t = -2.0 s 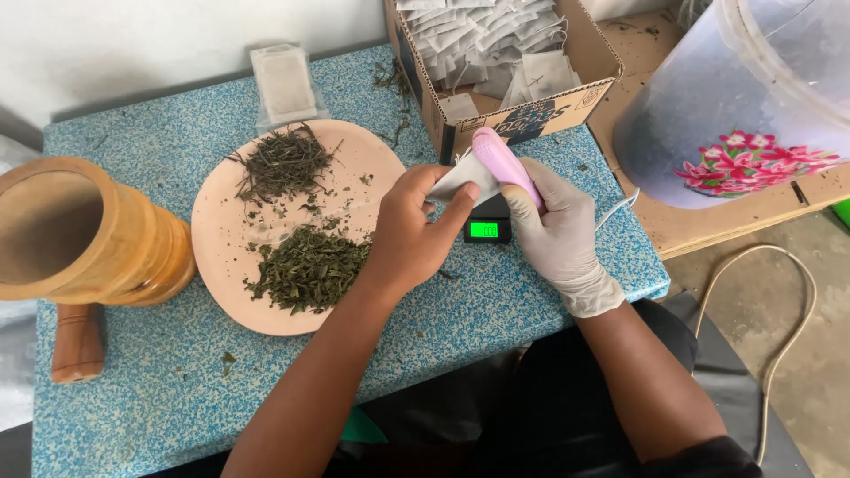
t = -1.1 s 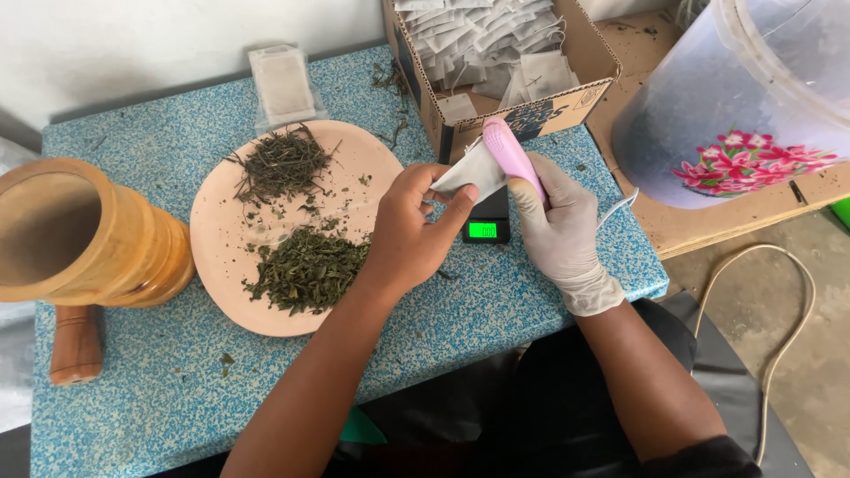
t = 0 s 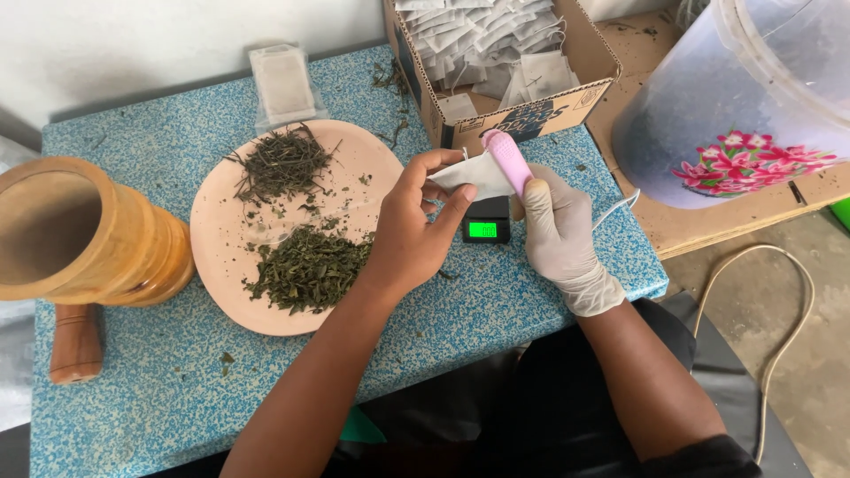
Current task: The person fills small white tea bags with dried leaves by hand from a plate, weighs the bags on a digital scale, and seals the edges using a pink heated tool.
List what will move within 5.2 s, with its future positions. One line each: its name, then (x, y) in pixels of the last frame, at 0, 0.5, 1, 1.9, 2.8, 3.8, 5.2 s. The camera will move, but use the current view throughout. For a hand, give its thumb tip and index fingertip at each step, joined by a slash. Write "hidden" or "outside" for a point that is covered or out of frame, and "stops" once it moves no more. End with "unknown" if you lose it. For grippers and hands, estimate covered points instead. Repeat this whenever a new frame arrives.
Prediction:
left hand: (470, 190)/(459, 157) (471, 189)/(460, 158) (474, 188)/(463, 182) (475, 187)/(463, 183) (469, 188)/(459, 178) (467, 193)/(432, 133) (476, 197)/(461, 184)
right hand: (534, 181)/(503, 195) (532, 181)/(504, 194) (514, 182)/(492, 172) (511, 178)/(519, 153) (501, 188)/(497, 165) (526, 173)/(511, 207) (523, 179)/(528, 147)

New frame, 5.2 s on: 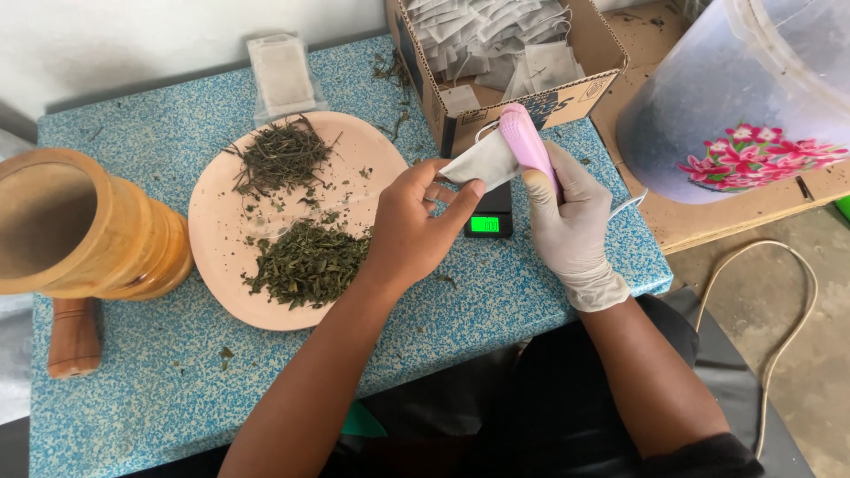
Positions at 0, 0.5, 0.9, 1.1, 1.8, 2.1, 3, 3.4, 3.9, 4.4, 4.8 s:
filled white tea bag: (483, 162) (480, 164) (459, 179) (456, 181) (471, 171) (471, 170) (461, 176) (475, 166) (477, 164) (463, 172) (462, 177)
pink heat sealing iron: (533, 155) (529, 157) (506, 170) (503, 172) (513, 161) (512, 162) (507, 170) (524, 160) (525, 159) (512, 165) (509, 168)
left hand: (479, 191)/(463, 178) (478, 192)/(463, 177) (477, 189)/(464, 172) (474, 183)/(460, 160) (464, 182)/(439, 136) (465, 182)/(441, 138) (477, 185)/(465, 180) (476, 191)/(463, 186) (471, 186)/(459, 179) (477, 185)/(465, 173) (471, 181)/(449, 144)
right hand: (526, 174)/(532, 140) (525, 172)/(524, 140) (501, 184)/(501, 156) (495, 184)/(494, 156) (514, 171)/(505, 151) (513, 172)/(506, 149) (499, 187)/(502, 156) (513, 178)/(525, 147) (513, 174)/(525, 142) (498, 183)/(510, 151) (505, 180)/(504, 154)

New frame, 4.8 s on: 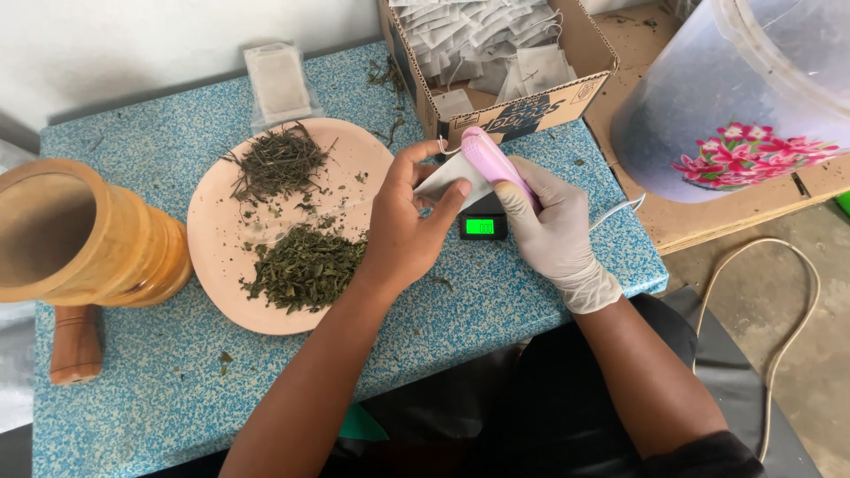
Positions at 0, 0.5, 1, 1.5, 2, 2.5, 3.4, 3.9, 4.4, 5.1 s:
filled white tea bag: (454, 179) (466, 171) (466, 170) (467, 171) (467, 172) (462, 185) (462, 185) (445, 170) (447, 164) (461, 151)
pink heat sealing iron: (501, 170) (510, 161) (511, 162) (512, 169) (510, 173) (503, 168) (503, 159) (547, 155) (544, 175) (542, 179)
left hand: (463, 184)/(442, 147) (461, 184)/(436, 142) (461, 185)/(436, 141) (458, 183)/(436, 139) (459, 184)/(441, 149) (466, 184)/(459, 183) (452, 176)/(451, 182) (427, 165)/(428, 166) (430, 170)/(425, 168) (456, 182)/(452, 169)
right hand: (497, 182)/(496, 156) (509, 171)/(501, 149) (517, 168)/(499, 153) (530, 165)/(506, 209) (528, 165)/(508, 214) (504, 174)/(494, 163) (511, 172)/(497, 158) (531, 158)/(565, 141) (512, 177)/(540, 148) (474, 203)/(480, 160)

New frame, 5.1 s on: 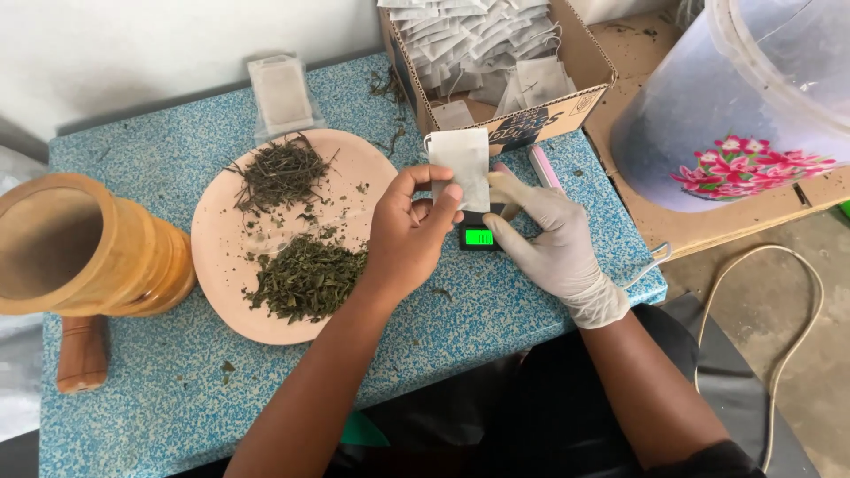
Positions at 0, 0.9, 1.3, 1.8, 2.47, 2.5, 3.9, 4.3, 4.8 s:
filled white tea bag: (458, 167) (459, 61) outside outside outside stops
plastic pack of empty tea bags: (282, 94) (282, 94) (282, 94) (282, 94) (282, 94) (282, 94) (282, 94) (268, 94) (214, 73)
left hand: (455, 195)/(451, 182) (453, 95)/(454, 56) (433, 4)/outside outside (401, 23)/outside (397, 27)/outside (232, 162)/(219, 130) (242, 164)/(227, 132) (233, 155)/(147, 97)
right hand: (472, 216)/(478, 174) (481, 96)/(481, 72) outside outside (419, 24)/outside (417, 28)/(411, 0) (291, 121)/(297, 119) (283, 109)/(290, 97) (254, 71)/(239, 62)

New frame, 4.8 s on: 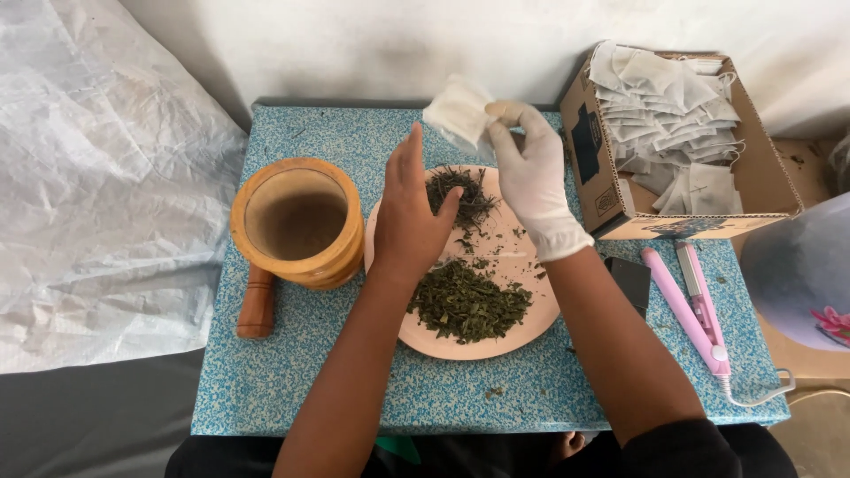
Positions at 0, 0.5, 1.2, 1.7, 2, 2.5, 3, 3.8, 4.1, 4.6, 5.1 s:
plastic pack of empty tea bags: (460, 113) (446, 167) (441, 161) (437, 165) (432, 168) (440, 177) (444, 176) (467, 123) (465, 126) (493, 133) (493, 133)
empty white tea bag with string: hidden hidden hidden hidden hidden (510, 163) (474, 161) (487, 118) (499, 113) (514, 125) (485, 218)
empty white tea bag: hidden hidden hidden hidden hidden hidden (461, 185) (475, 141) (467, 140) stops
left hand: (458, 187)/(415, 124) (461, 193)/(422, 147) (449, 184)/(436, 152) (443, 190)/(441, 156) (441, 192)/(429, 153) (446, 186)/(417, 153) (468, 189)/(433, 150) (453, 123)/(459, 106) (440, 123)/(436, 111) (439, 128)/(452, 96) (459, 218)/(474, 219)
right hand: (500, 124)/(488, 112) (461, 200)/(474, 169) (475, 197)/(468, 171) (453, 205)/(454, 197) (464, 198)/(466, 199) (557, 184)/(554, 176) (511, 189)/(501, 193) (508, 109)/(503, 107) (530, 112)/(525, 115) (545, 129)/(538, 135) (511, 201)/(499, 189)

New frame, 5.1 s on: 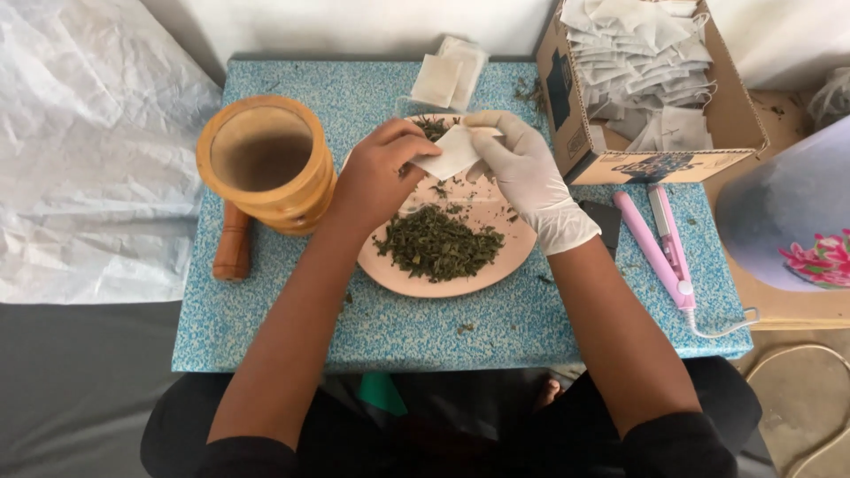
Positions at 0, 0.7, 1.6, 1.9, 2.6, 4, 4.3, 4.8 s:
empty white tea bag with string: (449, 153) (429, 176) (413, 162) (413, 161) (419, 167) (416, 181) (411, 174) (409, 169)
clear plastic spoon: (449, 202) (449, 202) (467, 160) (481, 152) (467, 169) (475, 168) (503, 174) (455, 227)
left hand: (424, 153)/(438, 152) (421, 171)/(423, 171) (406, 170)/(412, 152) (405, 171)/(411, 156) (416, 174)/(422, 153) (425, 200)/(429, 148) (424, 194)/(419, 141) (423, 189)/(412, 133)
right hand: (474, 134)/(463, 124) (481, 209)/(473, 197) (521, 162)/(505, 154) (546, 144)/(535, 143) (505, 165)/(489, 159) (503, 159)/(521, 149) (544, 135)/(545, 143) (485, 183)/(481, 190)

